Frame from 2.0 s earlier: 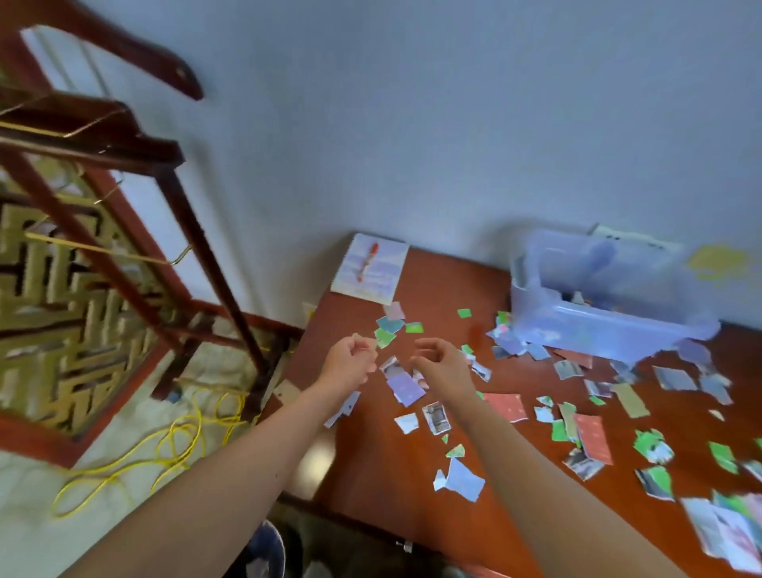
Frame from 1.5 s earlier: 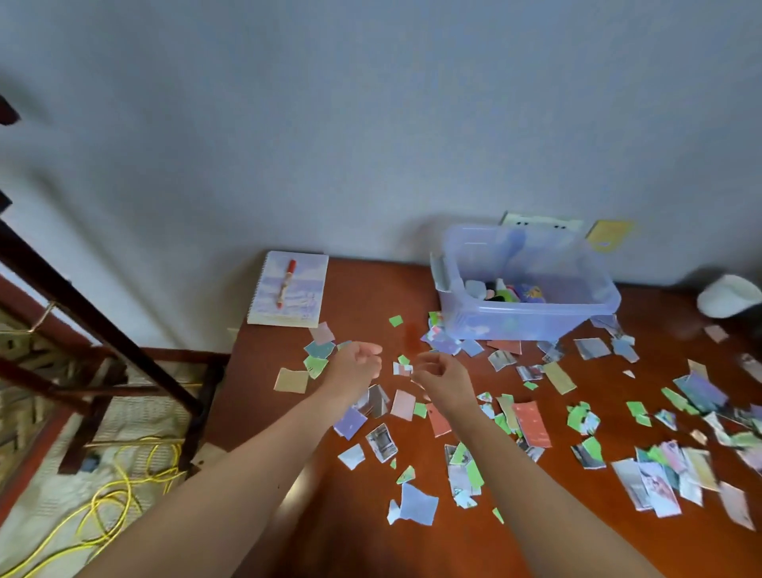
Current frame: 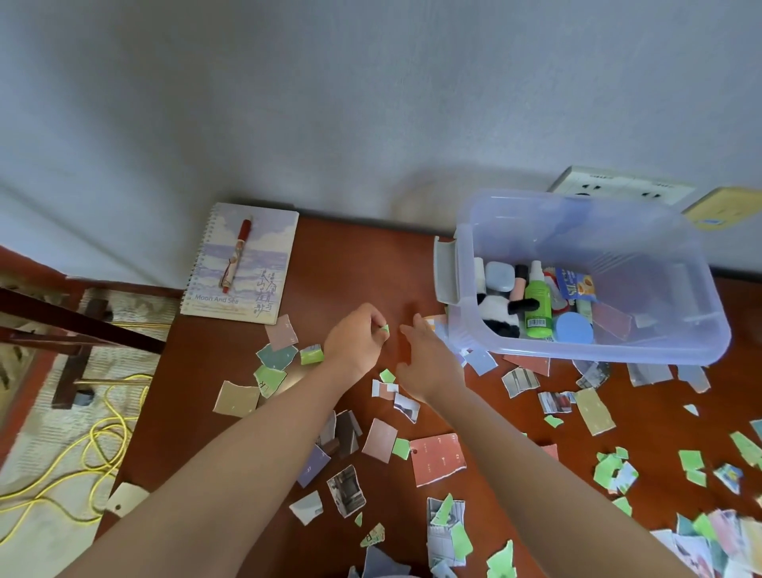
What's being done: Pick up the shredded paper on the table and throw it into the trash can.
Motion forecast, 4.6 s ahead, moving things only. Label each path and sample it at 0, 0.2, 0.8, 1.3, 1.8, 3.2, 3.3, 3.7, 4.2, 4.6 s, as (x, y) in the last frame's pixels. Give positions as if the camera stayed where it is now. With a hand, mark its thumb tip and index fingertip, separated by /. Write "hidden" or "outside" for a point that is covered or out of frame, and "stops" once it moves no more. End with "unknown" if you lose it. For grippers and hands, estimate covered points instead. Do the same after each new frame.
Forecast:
red dotted paper scrap: (437, 459) (437, 459) (437, 459) (437, 459) (437, 459) (419, 448) (416, 451) (406, 470) (375, 438) (353, 449)
small printed paper scrap: (406, 406) (406, 406) (406, 406) (406, 406) (414, 423) hidden hidden hidden (378, 435) (346, 445)
left hand: (385, 327)/(382, 322) (366, 335)/(375, 336) (349, 364)/(367, 366) (398, 416)/(394, 393) (408, 414)/(402, 408) (396, 461)/(394, 445) (396, 460)/(394, 448) (398, 442)/(392, 441) (355, 415)/(374, 421) (324, 417)/(349, 421)
right hand: (398, 353)/(398, 323) (393, 374)/(394, 335) (386, 386)/(385, 378) (415, 399)/(414, 377) (434, 443)/(425, 427) (429, 451)/(429, 435) (420, 455)/(420, 443) (396, 453)/(401, 459) (389, 438)/(381, 437) (382, 432)/(360, 418)

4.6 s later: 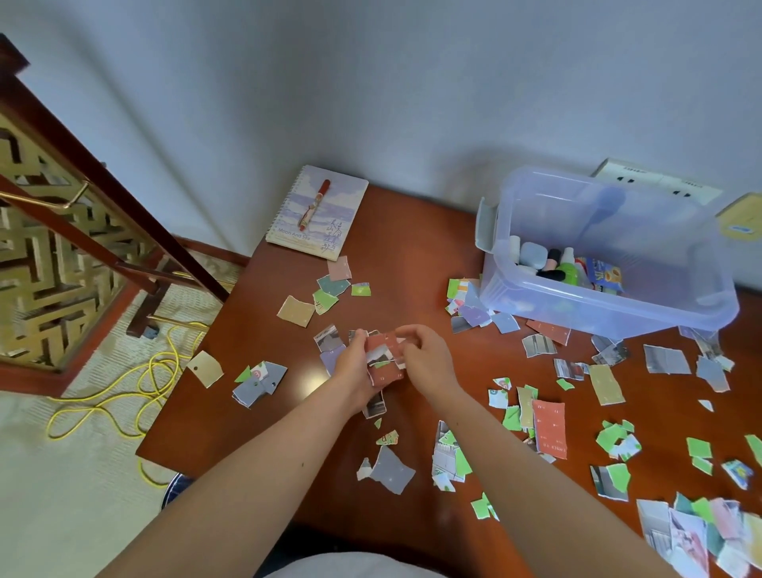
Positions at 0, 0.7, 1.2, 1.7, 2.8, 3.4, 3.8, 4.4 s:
red dotted paper scrap: (383, 359) (358, 356) hidden hidden hidden hidden (309, 324) hidden
teal paper scrap: (333, 285) (333, 285) (333, 285) (333, 285) (339, 290) (352, 278) hidden hidden
left hand: (364, 331)/(383, 340) (339, 324)/(357, 332) (316, 285)/(327, 298) (336, 290)/(318, 266) (335, 297)/(319, 289) (330, 295)/(317, 300) (334, 304)/(319, 294) (332, 305)/(318, 295)
right hand: (410, 347)/(394, 333) (373, 328)/(348, 312) (345, 276)/(344, 265) (341, 277)/(341, 256) (359, 279)/(353, 269) (362, 259)/(354, 261) (354, 288)/(358, 283) (359, 296)/(356, 291)

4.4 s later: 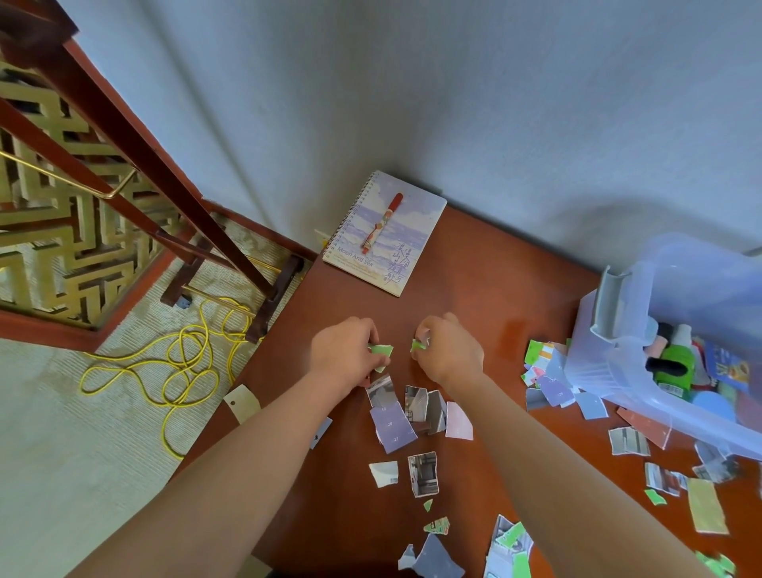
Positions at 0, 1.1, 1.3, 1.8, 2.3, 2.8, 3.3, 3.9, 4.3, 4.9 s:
red dotted paper scrap: hidden (356, 388) (357, 388) (363, 353) (357, 370) (257, 429) (91, 532) (172, 540) (177, 520) (177, 520)
light green paper scrap: (381, 352) (380, 356) (377, 357) (386, 334) (376, 358) (277, 415) (118, 512) hidden hidden hidden
left hand: (390, 355)/(376, 341) (381, 360)/(376, 337) (379, 359)/(375, 337) (363, 307)/(370, 323) (371, 325)/(372, 343) (259, 372)/(267, 394) (89, 477)/(95, 506) (148, 523)/(167, 518) (164, 523)/(192, 510) (157, 538)/(167, 532)
right hand: (421, 346)/(419, 339) (404, 350)/(392, 359) (400, 364)/(390, 371) (406, 330)/(402, 337) (389, 356)/(384, 360) (272, 395)/(271, 415) (95, 499)/(99, 514) (176, 526)/(174, 531) (215, 503)/(215, 491) (185, 524)/(182, 515)

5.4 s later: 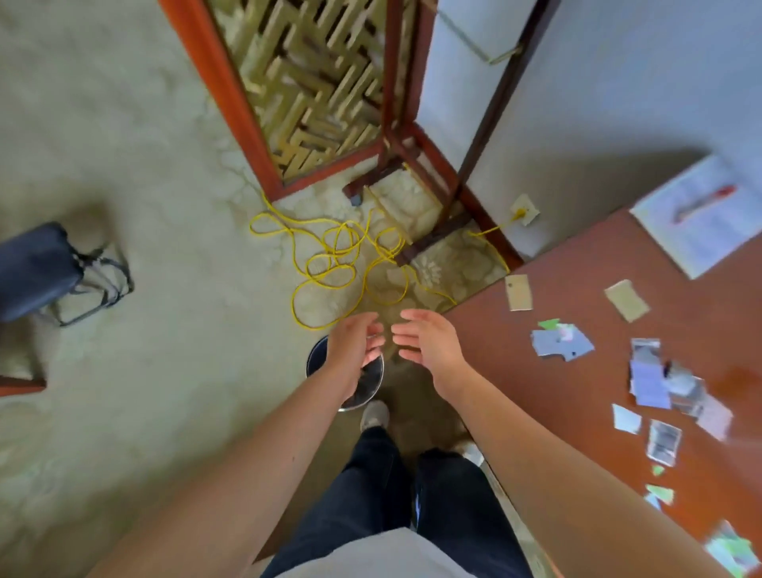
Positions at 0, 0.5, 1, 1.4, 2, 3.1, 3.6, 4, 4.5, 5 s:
gray-blue paper scrap with hole: (568, 343) (568, 343) (568, 343) (552, 342) (565, 345) hidden (542, 315) (559, 310) (581, 304) hidden
black-and-white photo scrap: hidden hidden hidden hidden (543, 339) (554, 343) (556, 346) (600, 344) (637, 323) (631, 304)
left hand: (374, 317)/(380, 321) (500, 296)/(499, 287) (527, 301)/(510, 270) (539, 295)/(522, 285) (532, 306)/(536, 291) (559, 300)/(544, 308) (551, 323)/(557, 308) (562, 320)/(558, 311) (601, 313)/(589, 313) (585, 297)/(605, 291)
right hand: (407, 329)/(401, 317) (536, 326)/(527, 311) (560, 344)/(566, 312) (547, 352)/(565, 326) (570, 345)/(572, 338) (565, 354)/(563, 330) (560, 356)/(566, 338) (596, 356)/(595, 334) (625, 321)/(631, 332) (631, 311)/(630, 311)

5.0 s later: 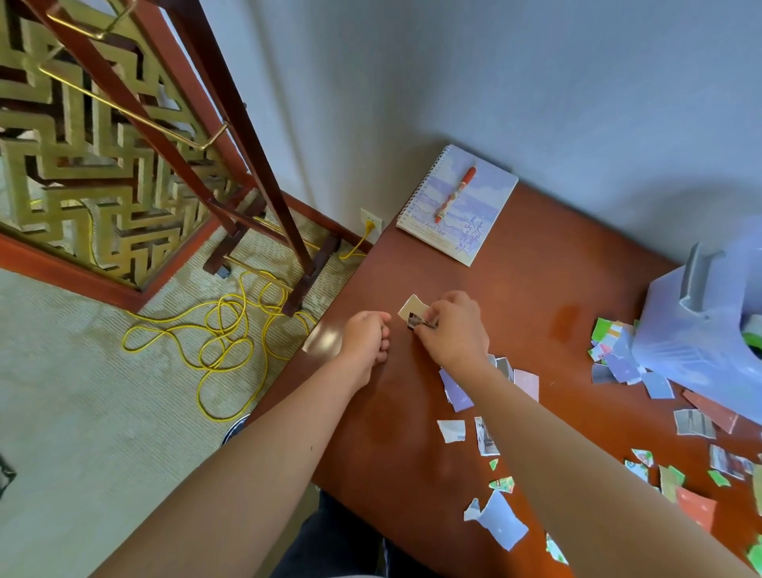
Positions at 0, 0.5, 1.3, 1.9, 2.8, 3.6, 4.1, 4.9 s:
black-and-white photo scrap: (418, 321) (420, 318) (419, 317) (442, 338) hidden hidden hidden hidden
tan paper scrap: (413, 310) (410, 314) (409, 315) (434, 328) (460, 364) hidden hidden hidden
purple dotted paper scrap: (455, 390) (455, 390) (455, 390) (455, 390) (455, 390) (461, 384) (469, 374) (261, 379)
left hand: (375, 334)/(388, 322) (379, 326)/(392, 312) (383, 330)/(400, 316) (432, 299)/(447, 322) (467, 343)/(460, 350) (454, 389)/(444, 376) (459, 362)/(454, 371) (256, 370)/(263, 385)
right hand: (422, 325)/(425, 323) (429, 327)/(421, 306) (429, 322)/(427, 307) (455, 329)/(435, 331) (501, 358)/(502, 345) (460, 402)/(479, 372) (468, 384)/(473, 387) (274, 381)/(266, 375)

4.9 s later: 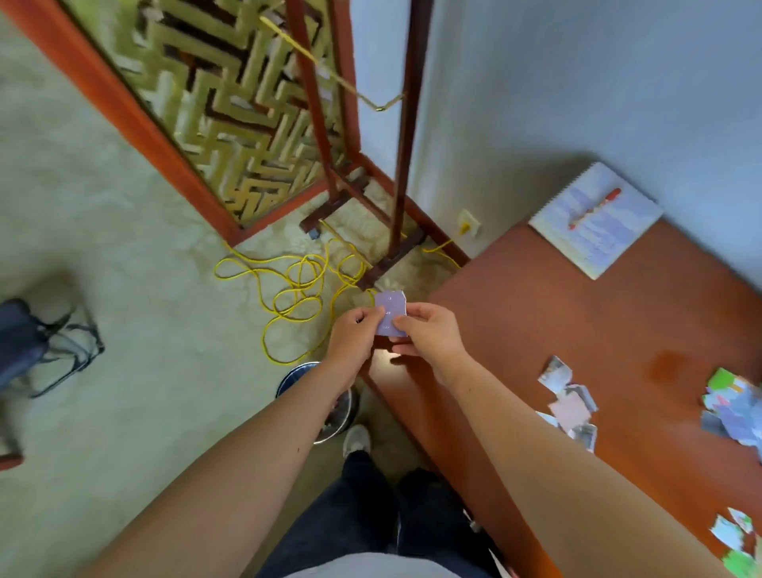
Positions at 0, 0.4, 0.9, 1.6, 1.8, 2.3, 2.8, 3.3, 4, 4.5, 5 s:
purple dotted paper scrap: (391, 313) (291, 334) (295, 383) (296, 398) (296, 398) hidden hidden hidden hidden hidden hidden
pale pink paper scrap: (569, 410) (569, 410) (569, 410) (569, 410) (569, 410) (569, 410) (569, 410) (565, 408) (561, 405) (591, 400) hidden
dark gray paper scraps: (582, 396) (582, 396) (582, 396) (582, 396) (582, 396) (582, 396) (582, 396) (577, 395) (570, 393) (599, 384) hidden
left hand: (383, 307)/(386, 321) (282, 335)/(283, 345) (288, 385)/(294, 395) (283, 401)/(290, 408) (288, 406)/(293, 407) (295, 390)/(300, 396) (383, 341)/(387, 339) (541, 380)/(549, 366) (559, 380)/(557, 346) (555, 363)/(565, 373) (562, 435)/(560, 399)
right hand: (398, 320)/(393, 313) (298, 341)/(293, 333) (296, 384)/(296, 380) (321, 402)/(324, 394) (317, 406)/(317, 397) (314, 402)/(321, 384) (406, 370)/(407, 355) (571, 401)/(585, 390) (571, 405)/(586, 380) (603, 396)/(596, 389) (573, 447)/(589, 410)

